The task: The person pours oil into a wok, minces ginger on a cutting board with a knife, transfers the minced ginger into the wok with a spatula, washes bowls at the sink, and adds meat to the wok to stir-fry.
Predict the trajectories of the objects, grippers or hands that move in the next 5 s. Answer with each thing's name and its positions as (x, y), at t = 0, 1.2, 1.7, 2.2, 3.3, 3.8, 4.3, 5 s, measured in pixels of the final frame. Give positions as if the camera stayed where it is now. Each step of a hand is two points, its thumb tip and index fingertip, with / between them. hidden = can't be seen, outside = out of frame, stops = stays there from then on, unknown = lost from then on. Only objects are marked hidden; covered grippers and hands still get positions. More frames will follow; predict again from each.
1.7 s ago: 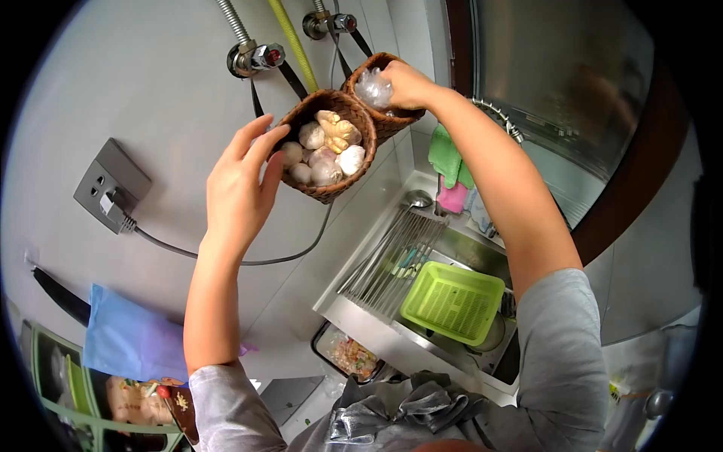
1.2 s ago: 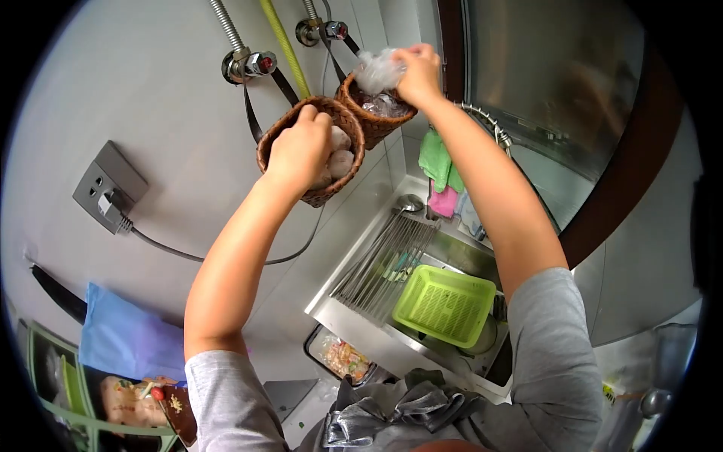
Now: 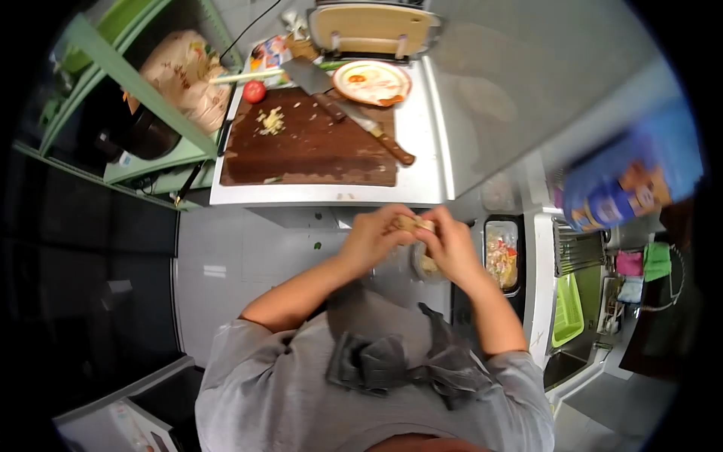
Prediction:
knobby ginger root: (409, 224) (270, 116) (271, 138) (287, 147) hidden (281, 152) hidden hidden
small cut ginger piece: (425, 225) (296, 94) (288, 118) (289, 150) (302, 142) (299, 150) (300, 150) (307, 147)
pointed knife with wooden handle: (375, 131) (375, 131) (375, 131) (371, 128) (319, 161) (307, 169) (322, 170) (323, 169)
left hand: (411, 242)/(410, 221) (282, 100)/(288, 100) (283, 117)/(285, 124) (290, 146)/(284, 138) (298, 143)/(297, 137) (278, 157)/(278, 141) (288, 153)/(291, 143) (301, 144)/(300, 141)
right hand: (417, 232)/(425, 223) (297, 94)/(302, 87) (280, 121)/(288, 113) (371, 144)/(383, 130) (316, 173)/(324, 184) (306, 181)/(311, 193) (318, 183)/(325, 197) (323, 180)/(330, 193)

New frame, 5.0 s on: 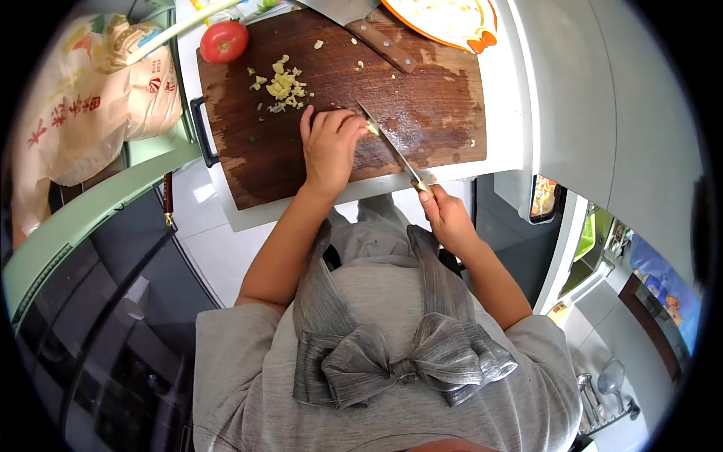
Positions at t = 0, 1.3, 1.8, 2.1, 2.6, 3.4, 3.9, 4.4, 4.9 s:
small cut ginger piece: (371, 128) (374, 128) (375, 128) (374, 125) (375, 129) (413, 176) (487, 332) hidden hidden
pointed knife with wooden handle: (398, 154) (407, 152) (407, 153) (407, 157) (417, 141) (437, 115) (437, 115) hidden hidden
left hand: (365, 131)/(362, 125) (363, 124)/(359, 123) (363, 125)/(357, 123) (360, 125)/(357, 123) (367, 136)/(359, 133) (402, 183)/(401, 170) (480, 260)/(487, 253) (511, 324)/(517, 319) (512, 331)/(516, 329)
right hand: (422, 194)/(423, 198) (435, 188)/(446, 188) (429, 187)/(443, 185) (421, 187)/(437, 183) (433, 165)/(428, 187) (435, 175)/(432, 156) (489, 340)/(490, 340) (427, 451)/outside (403, 432)/(403, 439)

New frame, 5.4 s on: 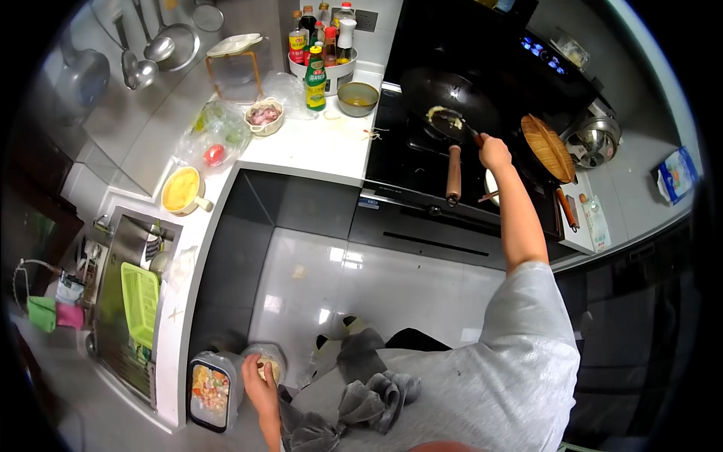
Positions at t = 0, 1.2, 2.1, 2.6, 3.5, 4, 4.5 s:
metal spatula with wooden handle: (471, 132) (490, 121) (482, 123) (465, 129) (469, 130) (447, 118) (460, 132)
cream two-handled bowl: (263, 118) (263, 118) (278, 104) (413, 73) (392, 60) (285, 129) (281, 122)
raw meat pieces: (263, 115) (263, 115) (280, 107) (416, 76) (439, 97) (429, 98) (427, 91)
left hand: (267, 364)/(258, 357) (255, 150)/(256, 154) (271, 113)/(277, 115) (406, 78)/(392, 57) (380, 71)/(382, 75) (281, 142)/(282, 140) (401, 168)/(403, 186)
right hand: (483, 145)/(481, 136) (504, 173)/(508, 165) (486, 159)/(487, 159) (479, 153)/(480, 154) (485, 162)/(486, 146) (460, 142)/(461, 128) (479, 160)/(481, 148)

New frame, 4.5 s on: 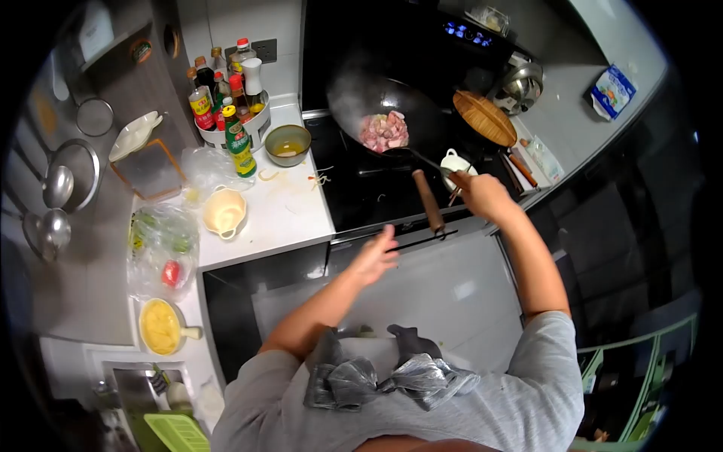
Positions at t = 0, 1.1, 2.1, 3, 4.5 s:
metal spatula with wooden handle: (429, 163) (428, 148) (451, 135) (439, 134) (401, 136)
raw meat pieces: (384, 131) (400, 132) (399, 137) (403, 138) (378, 125)
left hand: (387, 226)/(384, 232) (430, 214)/(431, 219) (433, 215)/(426, 209) (432, 213)/(428, 210) unknown
right hand: (463, 192)/(459, 177) (460, 162)/(458, 159) (497, 147)/(495, 135) (476, 149)/(471, 139) (422, 144)/(424, 147)

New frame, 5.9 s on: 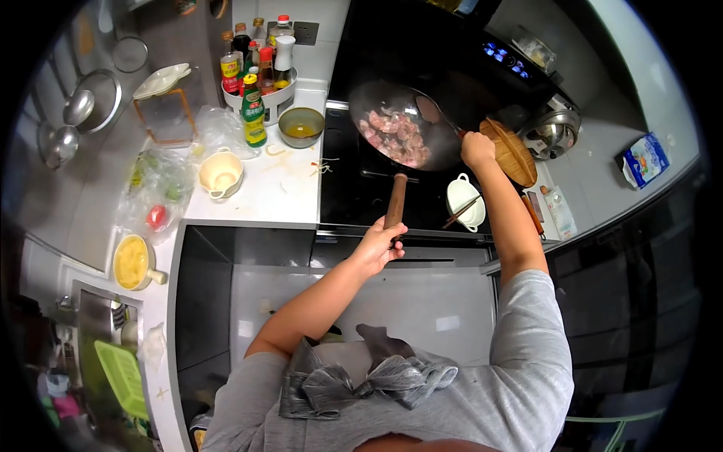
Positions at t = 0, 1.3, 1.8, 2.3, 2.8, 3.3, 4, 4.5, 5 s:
metal spatula with wooden handle: (447, 121) (453, 141) (434, 132) (436, 147) (441, 137) (433, 153) stops
cream two-handled bowl: (220, 174) (220, 174) (220, 174) (220, 174) (220, 174) (220, 174) (217, 175) (133, 249) (108, 324)
left hand: (403, 223)/(401, 216) (405, 223)/(403, 219) (405, 226)/(403, 220) (403, 225)/(402, 222) (395, 223)/(398, 221) (223, 293)/(227, 290) (128, 284)/(132, 286) (117, 304)/(121, 299) (119, 334)/(116, 334)
right hand: (469, 145)/(467, 139) (502, 162)/(489, 148) (462, 160)/(462, 150) (475, 170)/(468, 161) (471, 171)/(465, 153) (472, 163)/(482, 149) (220, 182)/(226, 186) (151, 245)/(157, 244) (144, 259)/(150, 246)

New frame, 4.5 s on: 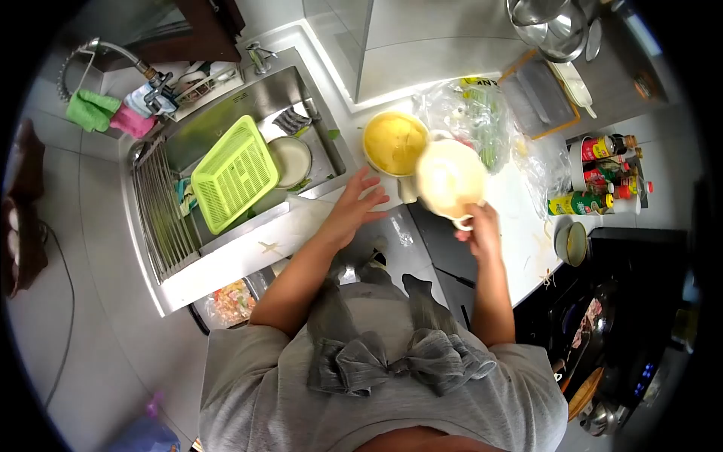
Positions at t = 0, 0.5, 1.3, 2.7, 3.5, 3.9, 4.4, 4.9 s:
cream two-handled bowl: (450, 179) (303, 145) (281, 162) stops
single-handled bowl of yellow slices: (395, 144) (395, 144) (390, 150) (290, 120) (243, 119) (240, 132) (267, 129) (487, 220)
left hand: (375, 188)/(369, 172) (300, 164)/(289, 151) (280, 150)/(276, 159) (309, 131)/(286, 105) (275, 121)/(268, 103) (275, 142)/(265, 126) (301, 142)/(271, 127) (493, 224)/(501, 216)
right hand: (467, 204)/(463, 201) (419, 168)/(432, 164) (404, 174)/(408, 170) (296, 135)/(315, 108) (249, 142)/(235, 106) (240, 152)/(226, 118) (275, 152)/(275, 115) (477, 243)/(480, 236)

